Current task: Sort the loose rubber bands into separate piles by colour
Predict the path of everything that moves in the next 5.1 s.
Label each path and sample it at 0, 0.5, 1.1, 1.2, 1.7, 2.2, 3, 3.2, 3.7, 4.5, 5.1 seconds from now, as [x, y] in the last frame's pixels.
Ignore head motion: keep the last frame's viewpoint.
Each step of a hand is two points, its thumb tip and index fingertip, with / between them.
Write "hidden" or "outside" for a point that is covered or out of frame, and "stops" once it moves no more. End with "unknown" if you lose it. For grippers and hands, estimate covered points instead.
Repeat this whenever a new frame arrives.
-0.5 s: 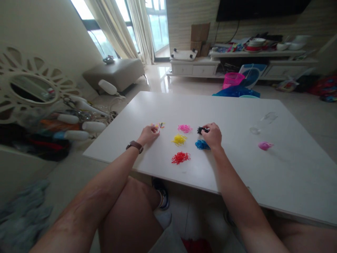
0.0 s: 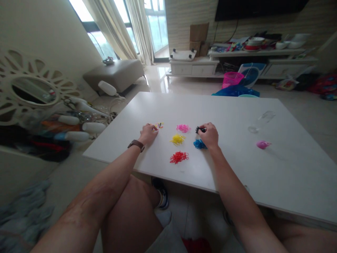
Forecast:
red rubber band: hidden hidden [167, 131] [168, 131] [168, 132] [179, 134] [181, 137] [181, 137] [181, 137] [182, 137] [184, 150]
left hand: [157, 132]/[157, 131] [157, 133]/[158, 132] [165, 132]/[165, 133] [165, 133]/[165, 134] [167, 134]/[168, 133] [176, 136]/[178, 134] [179, 139]/[181, 137] [179, 139]/[182, 138] [179, 140]/[181, 139] [178, 138]/[179, 139] [176, 135]/[176, 136]
right hand: [200, 130]/[199, 129] [199, 130]/[198, 130] [199, 131]/[197, 130] [199, 131]/[197, 130] [198, 131]/[196, 131] [188, 134]/[188, 135] [183, 138]/[182, 140] [183, 138]/[182, 140] [183, 139]/[182, 141] [185, 138]/[185, 141] [188, 149]/[185, 150]

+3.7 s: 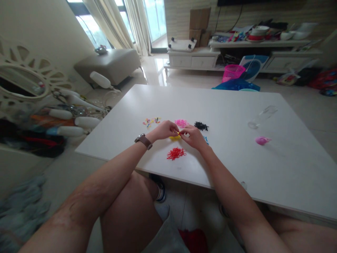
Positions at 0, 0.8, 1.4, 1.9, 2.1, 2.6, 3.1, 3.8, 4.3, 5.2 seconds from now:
red rubber band: [179, 133] [180, 133] [182, 146] hidden hidden hidden hidden hidden hidden hidden
right hand: [181, 134]/[180, 137] [182, 134]/[183, 136] [186, 144]/[183, 146] [186, 137]/[182, 137] stops

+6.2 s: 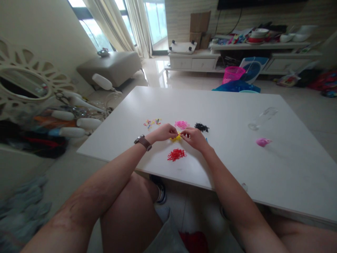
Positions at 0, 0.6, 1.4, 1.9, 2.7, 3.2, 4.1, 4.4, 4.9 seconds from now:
red rubber band: [179, 134] [180, 136] [180, 136] [182, 140] [182, 150] hidden hidden hidden hidden
left hand: [177, 136]/[177, 138] [177, 137]/[177, 139] [177, 138]/[177, 140] [166, 129]/[167, 130] [147, 131]/[149, 127] [149, 131]/[149, 129] [173, 136]/[173, 136] [173, 137]/[173, 137] [173, 139]/[173, 139]
right hand: [181, 136]/[181, 137] [183, 137]/[183, 139] [184, 137]/[184, 140] [185, 140]/[184, 141] [186, 150]/[183, 151] [185, 146]/[182, 146] [179, 138]/[180, 138] [180, 139]/[179, 140] [181, 140]/[181, 142]

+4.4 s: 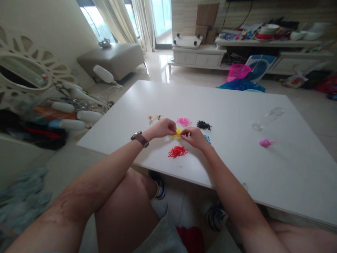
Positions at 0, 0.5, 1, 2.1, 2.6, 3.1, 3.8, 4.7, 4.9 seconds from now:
red rubber band: [178, 134] [179, 135] [179, 136] [179, 136] [184, 147] hidden hidden hidden hidden
left hand: [175, 134]/[175, 133] [174, 136]/[175, 136] [174, 137]/[175, 137] [175, 138]/[175, 138] [153, 119]/[152, 118] [151, 129]/[149, 128] [176, 131]/[175, 131] [179, 129]/[180, 129] [177, 123]/[178, 123]
right hand: [181, 136]/[181, 137] [182, 137]/[182, 140] [183, 137]/[182, 139] [184, 138]/[182, 140] [189, 148]/[187, 150] [186, 142]/[183, 143] [180, 133]/[180, 132] [186, 127]/[185, 128] [191, 124]/[191, 123]

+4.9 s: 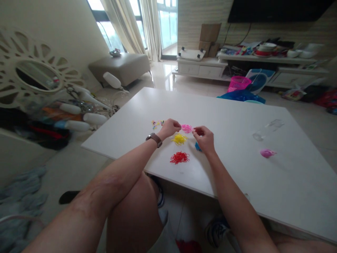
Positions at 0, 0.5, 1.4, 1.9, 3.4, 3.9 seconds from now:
left hand: [179, 129]/[181, 129] [178, 127]/[179, 124] [155, 131]/[157, 129] [153, 127]/[155, 125] [159, 122]/[161, 120] [152, 126]/[154, 124]
right hand: [193, 131]/[193, 130] [193, 132]/[193, 131] [193, 133]/[191, 133] [193, 134]/[191, 134] [187, 135]/[186, 131] [187, 135]/[185, 131]

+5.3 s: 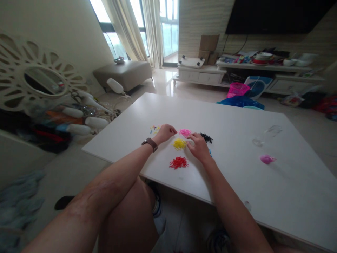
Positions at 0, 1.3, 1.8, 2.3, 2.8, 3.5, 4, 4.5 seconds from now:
pink rubber band: hidden hidden hidden [163, 128] [179, 134] [181, 132] hidden hidden
right hand: [188, 142]/[186, 140] [188, 142]/[186, 142] [188, 143]/[186, 143] [188, 143]/[186, 143] [183, 146]/[179, 140] [184, 145]/[180, 139] [188, 144]/[186, 135] [190, 141]/[189, 137]

